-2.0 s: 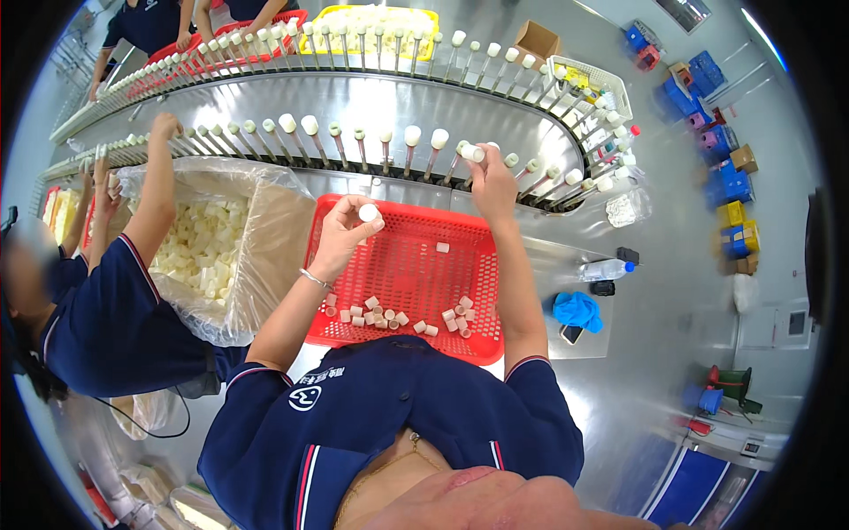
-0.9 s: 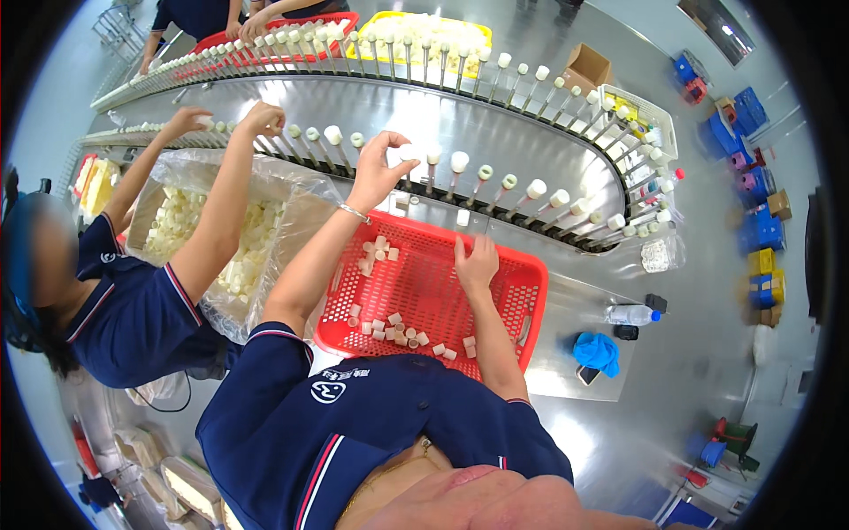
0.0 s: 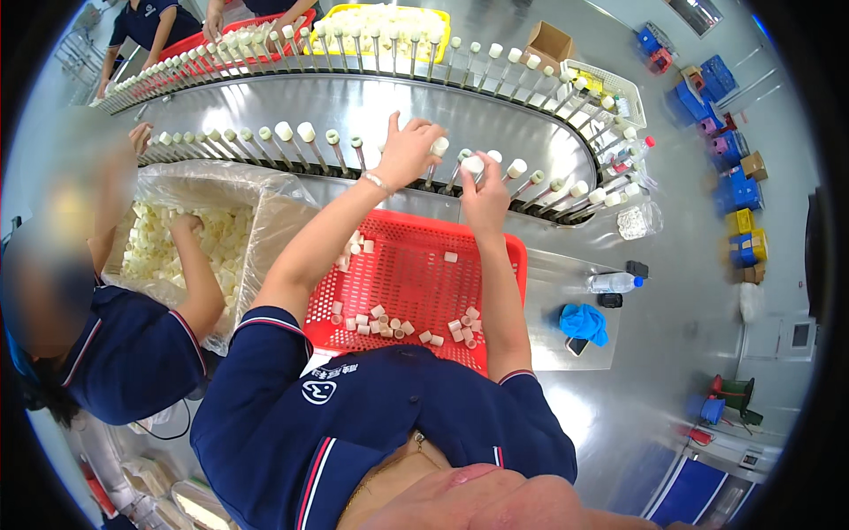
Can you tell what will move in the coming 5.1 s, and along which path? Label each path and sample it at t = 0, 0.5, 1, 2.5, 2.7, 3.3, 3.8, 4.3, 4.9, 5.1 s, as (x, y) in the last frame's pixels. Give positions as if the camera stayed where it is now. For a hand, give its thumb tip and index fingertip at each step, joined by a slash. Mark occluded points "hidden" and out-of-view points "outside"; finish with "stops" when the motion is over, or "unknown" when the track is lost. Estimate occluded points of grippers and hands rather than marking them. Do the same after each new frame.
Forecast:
small white plastic cap: hidden hidden hidden (465, 212) (481, 199) (530, 164) hidden hidden hidden hidden
small white plastic cap: hidden hidden hidden hidden hidden hidden hidden (381, 244) (381, 107) hidden
small white plastic cap: hidden hidden hidden hidden hidden hidden hidden hidden (463, 237) (485, 164)
left hand: (438, 163)/(442, 139) (377, 316)/(381, 287) (370, 332)/(373, 318) (407, 147)/(398, 136) (422, 160)/(425, 140) (384, 327)/(387, 311) (380, 322)/(383, 314) (391, 252)/(388, 235) (400, 151)/(401, 133) (417, 158)/(422, 143)
right hand: (466, 172)/(479, 157) (489, 221)/(503, 207) (450, 335)/(460, 324) (460, 220)/(464, 204) (475, 207)/(479, 191) (517, 162)/(536, 159) (460, 319)/(468, 296) (468, 345)/(470, 342) (458, 241)/(464, 229) (477, 170)/(490, 159)

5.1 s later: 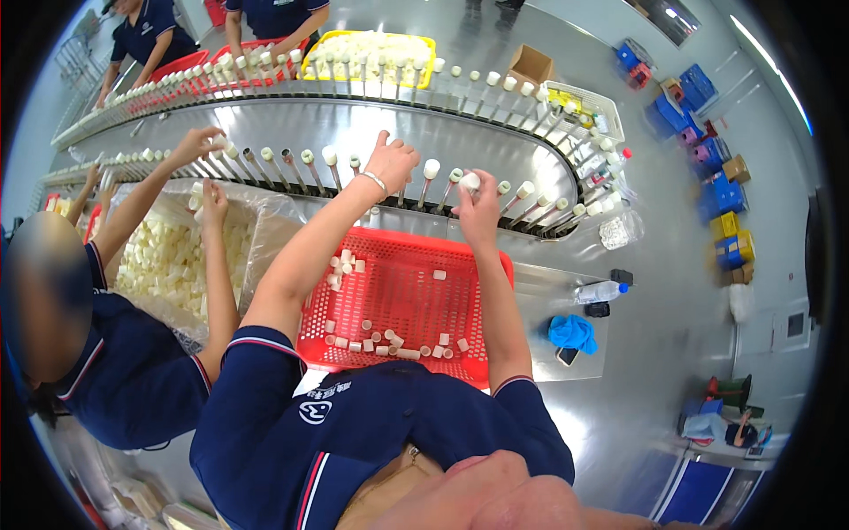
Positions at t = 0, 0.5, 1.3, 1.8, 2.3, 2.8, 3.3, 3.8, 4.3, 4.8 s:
small white plastic cap: (470, 182) (500, 175) hidden hidden hidden hidden hidden hidden hidden hidden
small white plastic cap: hidden hidden hidden (399, 287) (429, 203) (450, 172) hidden hidden hidden hidden
small white plastic cap: hidden hidden hidden hidden (377, 250) (378, 222) (380, 169) hidden hidden hidden
small white plastic cap: hidden hidden hidden hidden (442, 215) (461, 210) (479, 206) (496, 201) (482, 175) hidden
small white plastic cap: hidden hidden hidden hidden (373, 271) hidden hidden hidden (383, 198) hidden
left hand: (405, 179)/(410, 165) (426, 286)/(443, 269) (375, 336)/(374, 329) (394, 291)/(393, 293) (384, 253)/(384, 245) (392, 231)/(386, 210) (395, 180)/(384, 160) (449, 181)/(447, 162) (394, 202)/(391, 183) (410, 169)/(407, 154)
right hand: (463, 188)/(474, 177) (492, 179)/(505, 175) (434, 360)/(443, 344) (404, 292)/(397, 282) (420, 213)/(426, 199) (443, 176)/(456, 164) (482, 183)/(502, 171) (492, 199)/(495, 192) (472, 180)/(493, 173) (514, 186)/(527, 176)

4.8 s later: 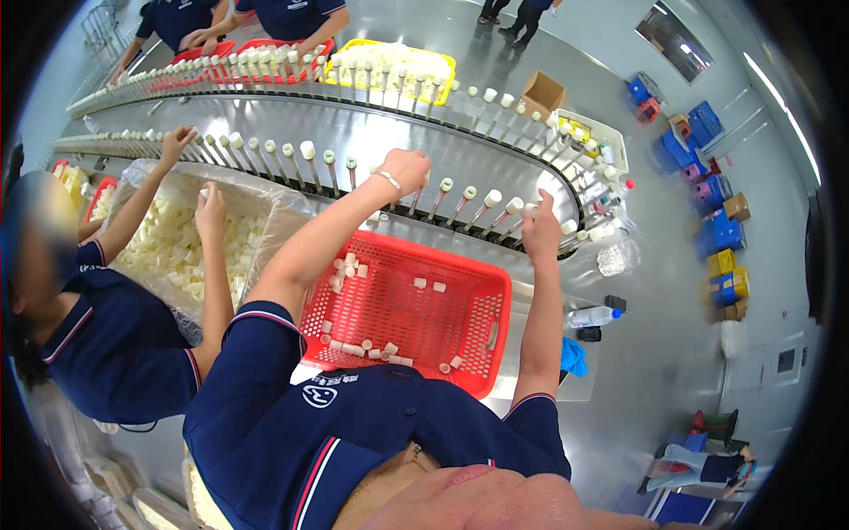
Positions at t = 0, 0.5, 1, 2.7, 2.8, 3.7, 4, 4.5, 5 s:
small white plastic cap: hidden (414, 198) (356, 162) hidden hidden hidden hidden hidden hidden
small white plastic cap: hidden hidden hidden (421, 215) (425, 212) (489, 180) hidden hidden hidden
small white plastic cap: hidden hidden hidden hidden hidden hidden (491, 193) (462, 183) hidden
small white plastic cap: hidden hidden hidden hidden hidden hidden hidden (396, 198) (382, 165)
left hand: (424, 182)/(423, 168) (426, 210)/(430, 188) (363, 171)/(360, 150) (358, 336)/(348, 327) (358, 336)/(348, 327) (390, 180)/(380, 165) (422, 178)/(417, 161) (408, 204)/(399, 189) (388, 176)/(383, 157)
right hand: (522, 207)/(534, 199) (484, 204)/(494, 191) (491, 248)/(498, 229) (418, 230)/(424, 211) (420, 225)/(426, 206) (482, 179)/(495, 170) (485, 194)/(496, 182) (457, 184)/(468, 172) (490, 212)/(502, 197)

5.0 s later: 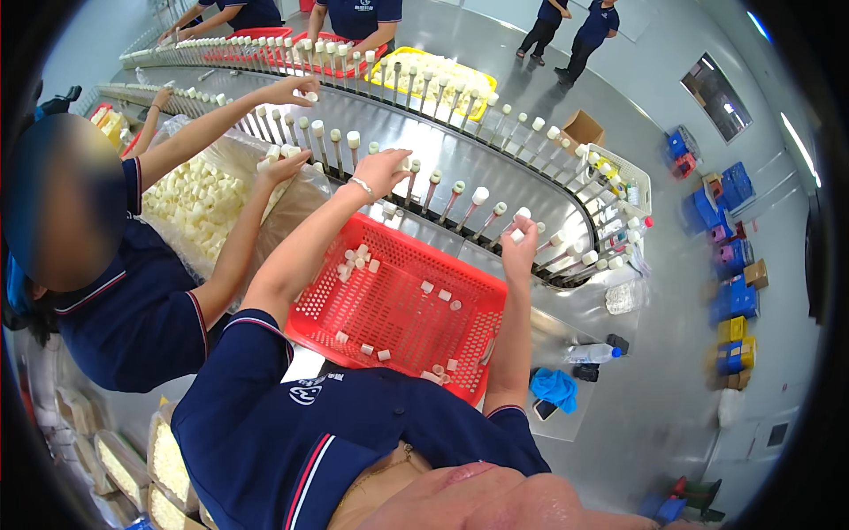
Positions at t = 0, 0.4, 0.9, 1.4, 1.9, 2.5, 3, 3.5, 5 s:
small white plastic cap: (517, 236) (505, 230) (477, 189) hidden hidden hidden hidden hidden hidden
small white plastic cap: hidden hidden (428, 213) (389, 177) (360, 143) (393, 151) hidden hidden hidden
small white plastic cap: hidden hidden hidden hidden hidden hidden (454, 261) (455, 178) hidden
small white plastic cap: hidden hidden hidden hidden hidden hidden (453, 289) hidden (476, 229)
left hand: (409, 174)/(407, 155) (449, 192)/(444, 176) (433, 221)/(441, 203) (397, 186)/(399, 169) (371, 156)/(366, 141) (395, 161)/(392, 144) (421, 222)/(432, 197) (358, 350)/(364, 330) (393, 162)/(394, 148)
right hand: (504, 226)/(520, 214) (502, 229)/(505, 215) (473, 194)/(478, 183) (475, 208)/(486, 193) (430, 303)/(443, 282) (449, 319)/(456, 305) (463, 255)/(453, 248) (449, 183)/(465, 175) (464, 228)/(472, 223)

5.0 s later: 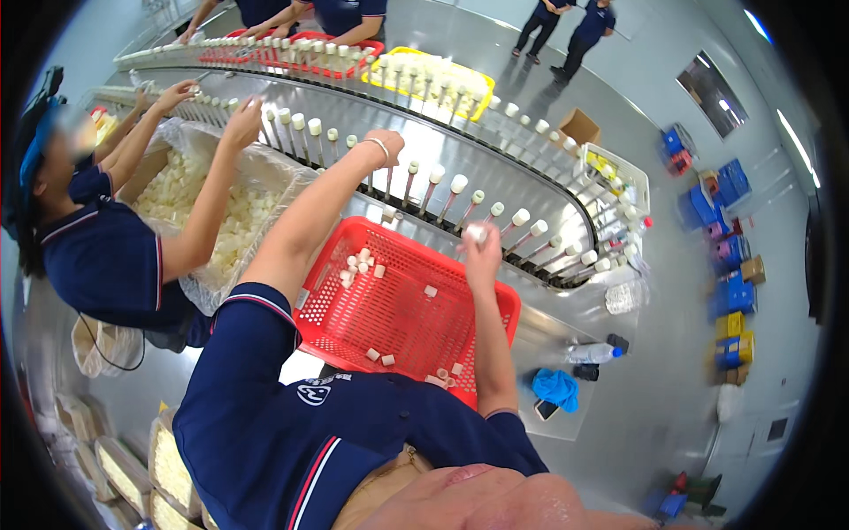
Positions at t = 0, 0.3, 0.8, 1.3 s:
small white plastic cap: (476, 233) (502, 204) hidden hidden
small white plastic cap: hidden hidden (362, 260) (363, 327)
left hand: (392, 166)/(393, 152) (418, 216)/(430, 199) (364, 301)/(373, 280) (370, 332)/(371, 327)
right hand: (465, 233)/(472, 227) (491, 202)/(509, 202) (426, 290)/(424, 276) (443, 313)/(446, 303)

